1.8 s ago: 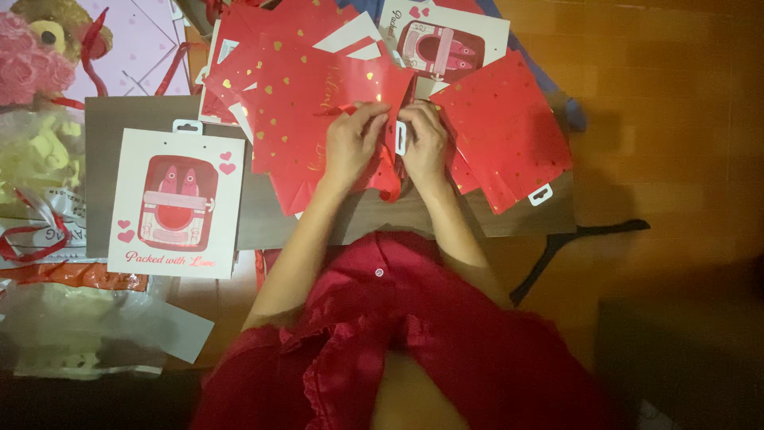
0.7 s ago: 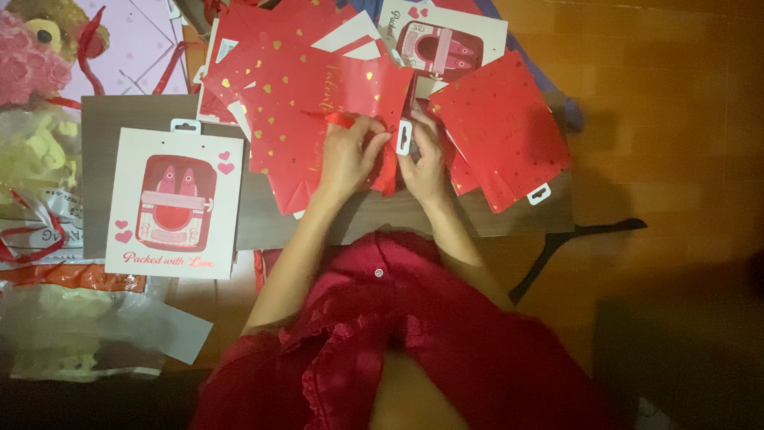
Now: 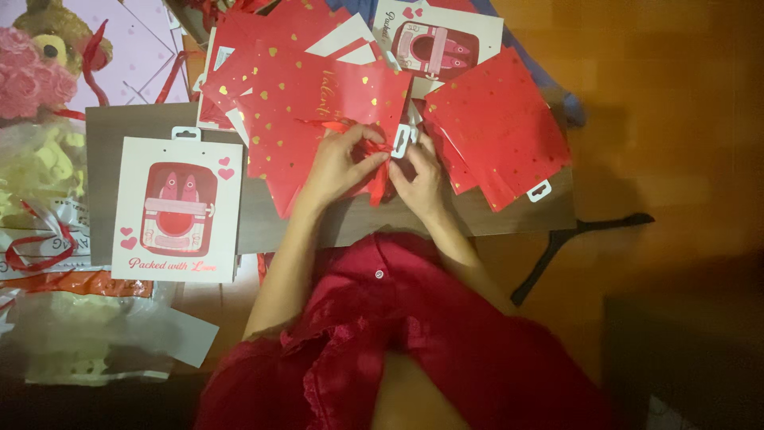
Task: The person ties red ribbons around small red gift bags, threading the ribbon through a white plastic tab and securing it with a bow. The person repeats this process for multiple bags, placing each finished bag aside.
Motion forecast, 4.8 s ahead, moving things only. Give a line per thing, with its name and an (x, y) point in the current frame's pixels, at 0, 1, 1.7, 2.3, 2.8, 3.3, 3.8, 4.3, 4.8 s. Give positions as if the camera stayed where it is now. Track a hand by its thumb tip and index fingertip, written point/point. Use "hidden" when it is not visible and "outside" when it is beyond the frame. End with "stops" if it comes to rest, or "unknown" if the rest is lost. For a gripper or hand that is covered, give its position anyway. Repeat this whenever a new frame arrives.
red ribbon: (372, 148) (372, 152) (375, 151) (370, 149) (376, 146) (382, 147) (368, 139) (386, 150) (341, 83)
left hand: (385, 157)/(377, 143) (378, 162)/(372, 152) (386, 156)/(383, 142) (381, 148)/(376, 143) (367, 141)/(381, 132) (373, 142)/(388, 138) (331, 121)/(348, 117) (340, 126)/(357, 125) (306, 79)/(305, 91)
right hand: (391, 163)/(396, 149) (396, 158)/(399, 151) (402, 154)/(405, 154) (404, 157)/(404, 157) (405, 154)/(411, 146) (382, 167)/(390, 155) (413, 152)/(409, 146) (412, 142)/(396, 132) (337, 53)/(306, 45)

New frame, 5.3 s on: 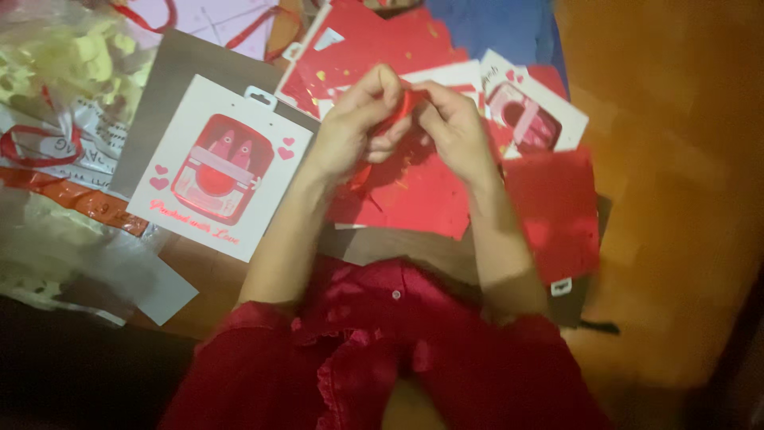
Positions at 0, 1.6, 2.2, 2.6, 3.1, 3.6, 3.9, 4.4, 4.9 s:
red Valentine's gift bag with gold hearts: (403, 162) (403, 162) (403, 162) (403, 162) (394, 172) (384, 174) stops
red ribbon: (396, 112) outside outside outside hidden hidden hidden hidden hidden
left hand: (393, 97)/(386, 104) outside (397, 67)/(399, 11) (432, 167)/(446, 115) (440, 236)/(455, 185) (447, 259)/(471, 215) (446, 255)/(472, 222) (443, 271)/(467, 221) (451, 267)/(474, 232)
right hand: (421, 106)/(402, 93) outside (398, 46)/outside (435, 159)/(458, 116) (444, 224)/(469, 191) (451, 248)/(479, 220) (452, 253)/(482, 229) (462, 253)/(494, 230) (451, 243)/(445, 233)

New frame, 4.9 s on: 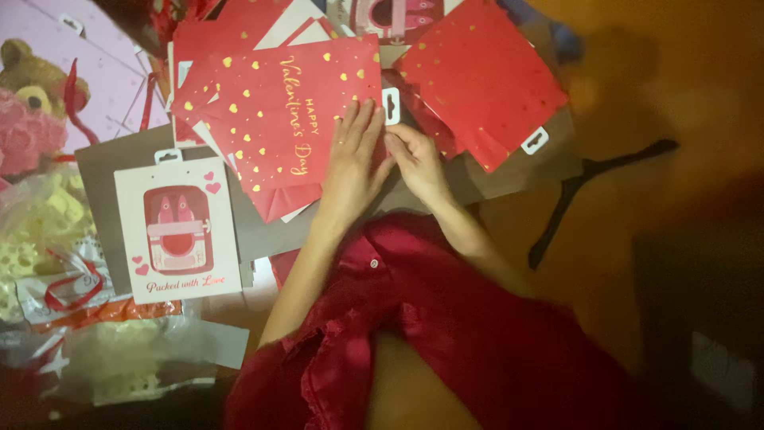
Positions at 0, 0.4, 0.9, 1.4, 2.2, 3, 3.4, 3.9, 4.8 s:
red Valentine's gift bag with gold hearts: (301, 122) (307, 130) (407, 76) (477, 92) (480, 99) (476, 71) stops
red Valentine's gift bag with barcode sticker: hidden hidden (324, 161) (324, 161) (324, 161) (274, 134) (257, 130) stops
left hand: (392, 160)/(380, 108) (406, 181)/(401, 117) (470, 183)/(508, 132) (490, 189)/(526, 145) (448, 146)/(472, 97) (337, 137)/(321, 87) (333, 136)/(312, 88) (337, 135)/(292, 89) (355, 102)/(341, 92)
right hand: (386, 138)/(379, 134) (396, 149)/(392, 151) (466, 157)/(460, 151) (502, 167)/(505, 151) (454, 153)/(460, 128) (343, 138)/(343, 83) (333, 133)/(318, 81) (340, 120)/(342, 64) (361, 109)/(351, 77)

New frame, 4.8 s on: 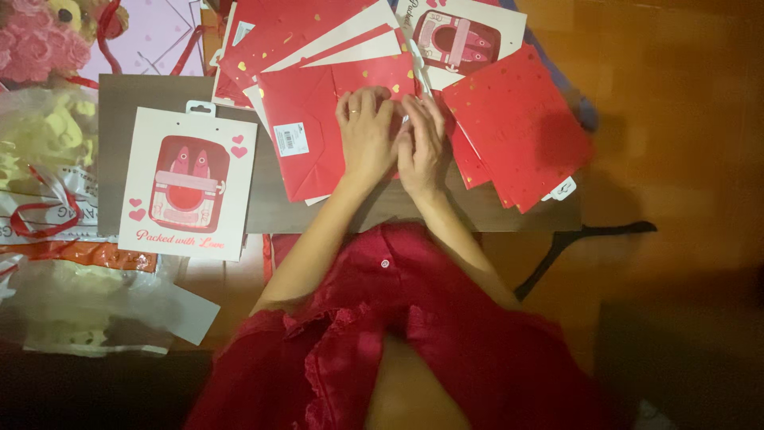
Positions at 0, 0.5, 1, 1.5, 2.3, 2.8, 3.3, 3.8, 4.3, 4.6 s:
red Valentine's gift bag with barcode sticker: (340, 127) (343, 124) (333, 137) (342, 129) (332, 149) (339, 130) (330, 122) stops
white satin ribbon: hidden hidden hidden hidden (386, 118) (367, 105) (356, 108) (358, 113) (363, 113) (369, 115)
left hand: (405, 122)/(395, 109) (403, 126)/(398, 126) (403, 125)/(413, 109) (423, 138)/(401, 66) (410, 152)/(416, 126) (397, 114)/(401, 104) (390, 117)/(388, 121) (391, 126)/(389, 135) (394, 130)/(390, 138) (400, 136)/(395, 135)
right hand: (409, 130)/(411, 100) (401, 131)/(403, 99) (386, 133)/(406, 100) (406, 125)/(417, 102) (424, 138)/(422, 109) (420, 135)/(416, 113) (418, 128)/(410, 119) (409, 135)/(404, 133) (403, 141)/(405, 133) (406, 140)/(412, 136)

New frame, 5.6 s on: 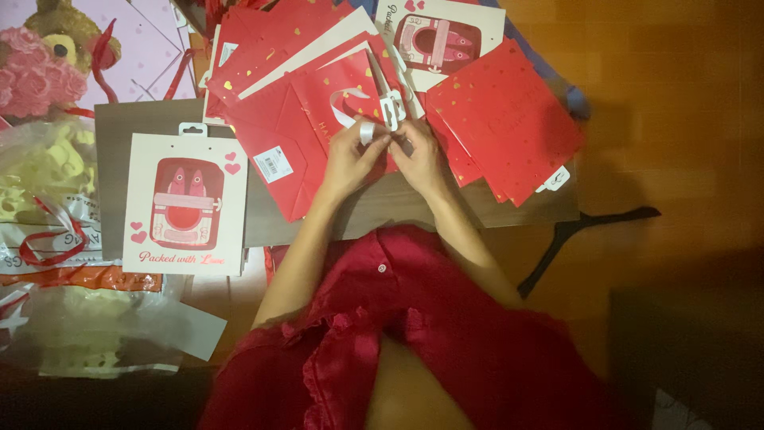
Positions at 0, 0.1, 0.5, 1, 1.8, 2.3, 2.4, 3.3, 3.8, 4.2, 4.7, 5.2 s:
red Valentine's gift bag with barcode sticker: (310, 129) (311, 129) (311, 129) (311, 129) (311, 130) (309, 128) (308, 128) (327, 143) stops
white satin ribbon: (352, 121) (353, 121) (352, 123) (356, 124) (352, 128) (349, 120) (355, 111) (375, 133) stops
left hand: (386, 139)/(383, 131) (385, 139)/(384, 132) (386, 139)/(384, 133) (386, 139)/(387, 130) (374, 133)/(380, 128) (362, 111)/(360, 92) (365, 111)/(360, 82) (381, 127)/(379, 122) (382, 132)/(379, 127) (383, 136)/(382, 126) stops
right hand: (392, 143)/(399, 136) (392, 143)/(399, 137) (392, 144)/(398, 134) (395, 141)/(401, 138) (395, 140)/(397, 136) (396, 137)/(398, 132) (394, 137)/(398, 131) (402, 137)/(402, 115) (393, 137)/(398, 124) stops

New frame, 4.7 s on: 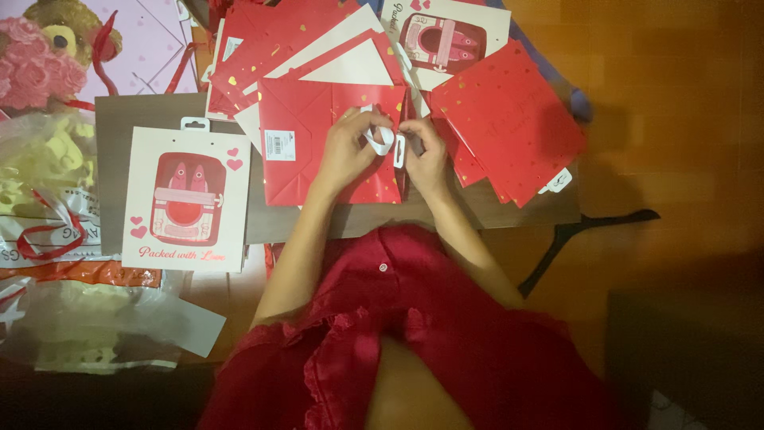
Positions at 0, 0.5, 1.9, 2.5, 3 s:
red Valentine's gift bag with barcode sticker: (331, 141) (331, 142) (333, 144) (331, 145) (328, 113)
white satin ribbon: (378, 136) (380, 137) (385, 142) (383, 139) (355, 77)
left hand: (385, 139)/(387, 124) (387, 142)/(386, 126) (389, 132)/(389, 122) (385, 124)/(381, 129) (360, 66)/(361, 63)
right hand: (399, 138)/(403, 126) (394, 139)/(401, 130) (417, 117)/(402, 121) (400, 132)/(402, 114) (377, 59)/(375, 45)

